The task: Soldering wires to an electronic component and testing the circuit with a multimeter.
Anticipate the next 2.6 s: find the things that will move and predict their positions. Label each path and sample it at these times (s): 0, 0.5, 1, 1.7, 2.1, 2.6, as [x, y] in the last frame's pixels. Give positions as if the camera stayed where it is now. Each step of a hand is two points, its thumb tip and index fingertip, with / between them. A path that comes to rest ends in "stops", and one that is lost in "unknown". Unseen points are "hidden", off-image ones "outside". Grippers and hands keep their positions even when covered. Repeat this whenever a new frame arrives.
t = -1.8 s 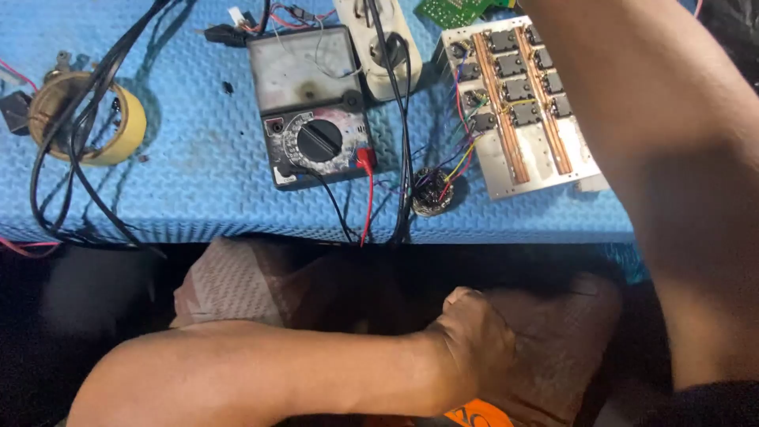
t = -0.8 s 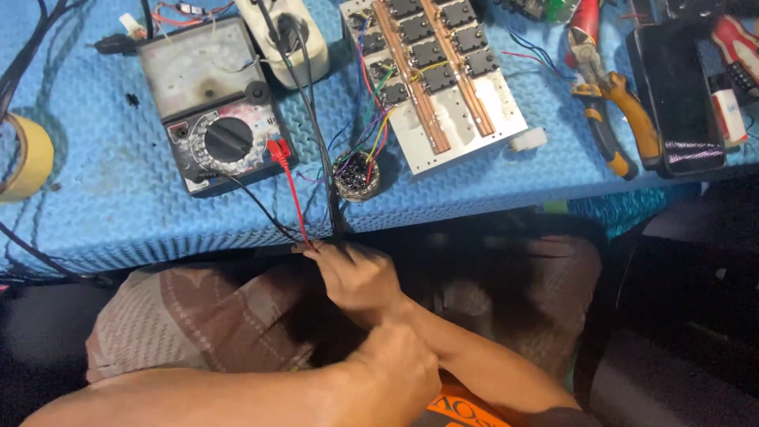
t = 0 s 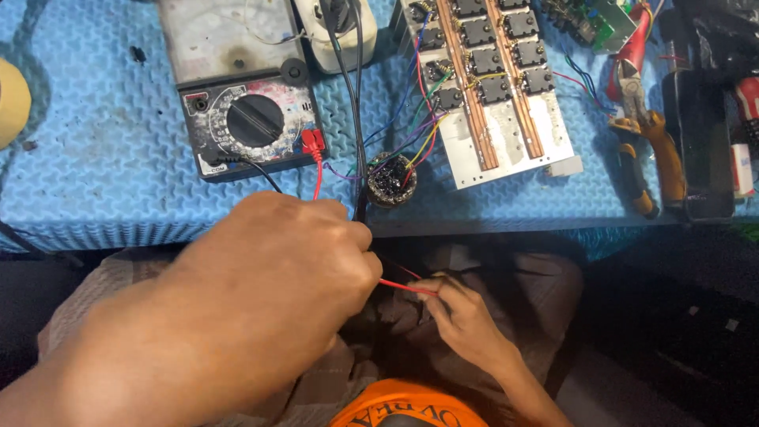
red multimeter probe with lead: [406, 287] [504, 278] [651, 284] [508, 120] [502, 107] [501, 104]
left hand: [319, 317]/[332, 304] [289, 291]/[287, 299] [297, 303]/[345, 252] [463, 59]/[477, 59] [466, 64]/[476, 62] [457, 78]/[473, 81]
right hand: [426, 293]/[413, 287] [529, 276]/[524, 260] [630, 293]/[640, 295] [501, 160]/[508, 148] [501, 149]/[503, 138] [498, 144]/[501, 138]

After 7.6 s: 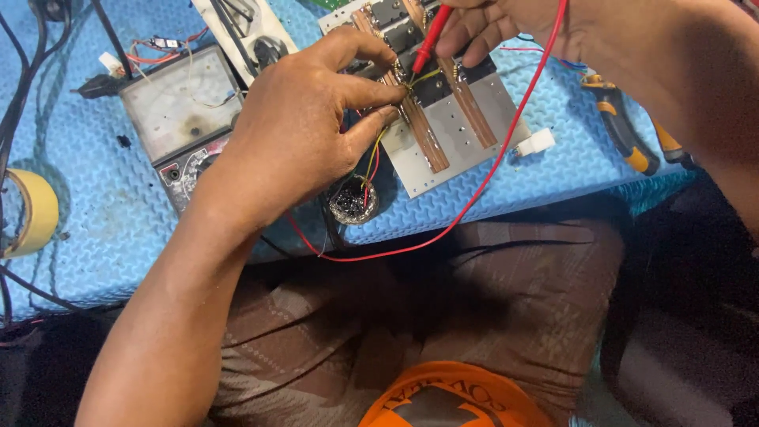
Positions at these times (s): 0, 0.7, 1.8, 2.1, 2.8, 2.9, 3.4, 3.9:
red multimeter probe with lead: [432, 38] [493, 95] [421, 128] [422, 129] [425, 129] [439, 149] [443, 275] [293, 221]
left hand: [393, 113]/[402, 103] [388, 108]/[395, 100] [390, 110]/[400, 101] [389, 110]/[402, 103] [393, 113]/[408, 103] [396, 111]/[412, 95] [353, 48]/[347, 73] [520, 380]/[521, 386]
right hand: outside/[430, 17] [498, 70]/[513, 78] [421, 167]/[424, 160] [421, 166]/[425, 160] [421, 170]/[434, 167] [429, 192]/[445, 184] [445, 319]/[440, 312] [431, 291]/[422, 283]

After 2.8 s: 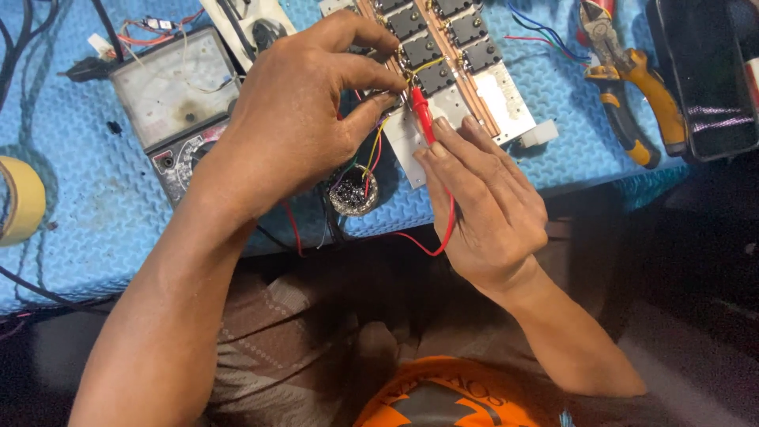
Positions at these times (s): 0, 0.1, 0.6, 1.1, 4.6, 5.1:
red multimeter probe with lead: [423, 116] [438, 136] [439, 266] [287, 210] stops
left hand: [390, 99]/[406, 89] [394, 97]/[410, 81] [351, 26]/[345, 52] [515, 370]/[515, 376] [491, 343]/[497, 349] [498, 349]/[517, 341]
right hand: [418, 158]/[433, 154] [427, 180]/[444, 171] [440, 311]/[435, 304] [425, 284]/[416, 277] unknown

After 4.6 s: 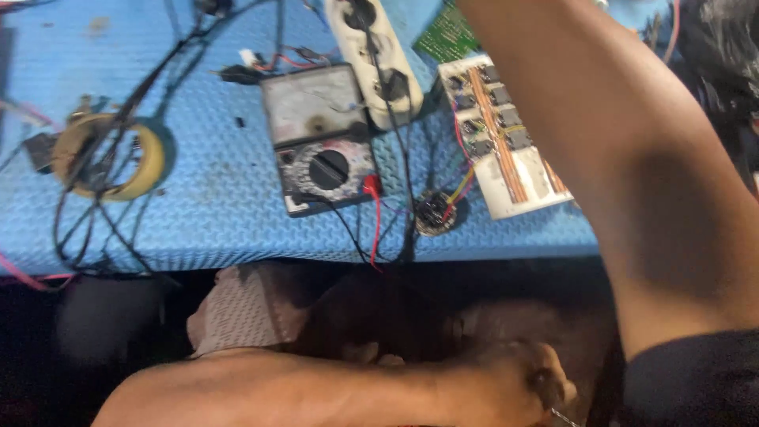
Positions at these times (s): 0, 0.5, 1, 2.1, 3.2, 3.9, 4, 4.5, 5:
wooden-handled soldering iron: hidden hidden hidden [682, 300] [693, 326] [612, 306] [601, 304] [596, 296] [598, 295]
red spool of solder wire: hidden hidden outside [560, 320] [499, 267] [496, 262] stops
left hand: [538, 398]/[540, 406] [551, 402]/[567, 398] outside [602, 313]/[600, 321] [526, 237]/[522, 252] [524, 231]/[519, 244] stops

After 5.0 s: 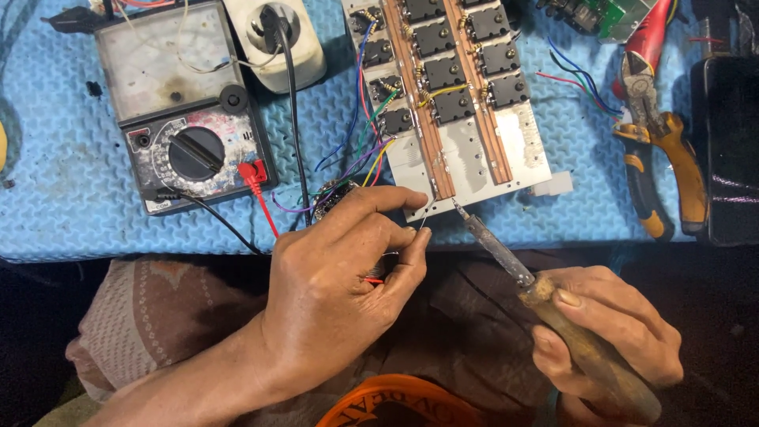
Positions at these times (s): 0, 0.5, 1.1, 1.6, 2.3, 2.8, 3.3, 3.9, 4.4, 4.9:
wooden-handled soldering iron: [536, 292] [533, 289] [525, 283] [524, 284] [521, 287] [524, 287] [546, 302] [535, 290] stops
red spool of solder wire: [378, 269] [376, 269] [376, 269] [376, 269] [372, 267] [363, 264] [368, 265] [384, 267] stops
left hand: [421, 226]/[407, 247] [420, 225]/[406, 247] [421, 225]/[405, 249] [420, 222]/[406, 247] [419, 221]/[408, 240] [415, 218]/[403, 232] [415, 223]/[402, 239] [430, 224]/[417, 239] stops
right hand: [535, 331]/[563, 302] [528, 320]/[563, 297] [522, 314]/[554, 294] [519, 319]/[548, 293] [517, 322]/[547, 301] [521, 316]/[550, 298] [539, 334]/[575, 316] [537, 324]/[568, 308] [530, 320]/[558, 300] [533, 318]/[560, 295]

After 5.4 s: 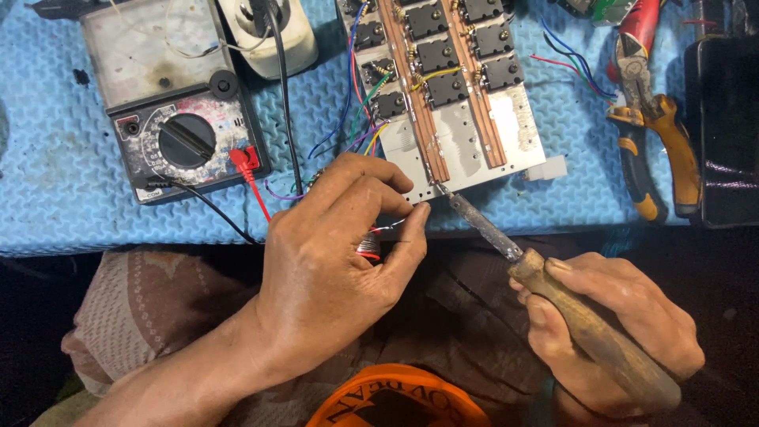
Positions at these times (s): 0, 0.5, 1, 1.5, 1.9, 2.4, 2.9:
wooden-handled soldering iron: [528, 267] [524, 268] [546, 268] [529, 267] [527, 263] stops
right hand: [529, 294]/[554, 271] [529, 295]/[555, 275] [540, 304]/[576, 278] [531, 302]/[561, 277] [529, 297]/[560, 273] [526, 298]/[553, 279] [525, 296]/[553, 281]

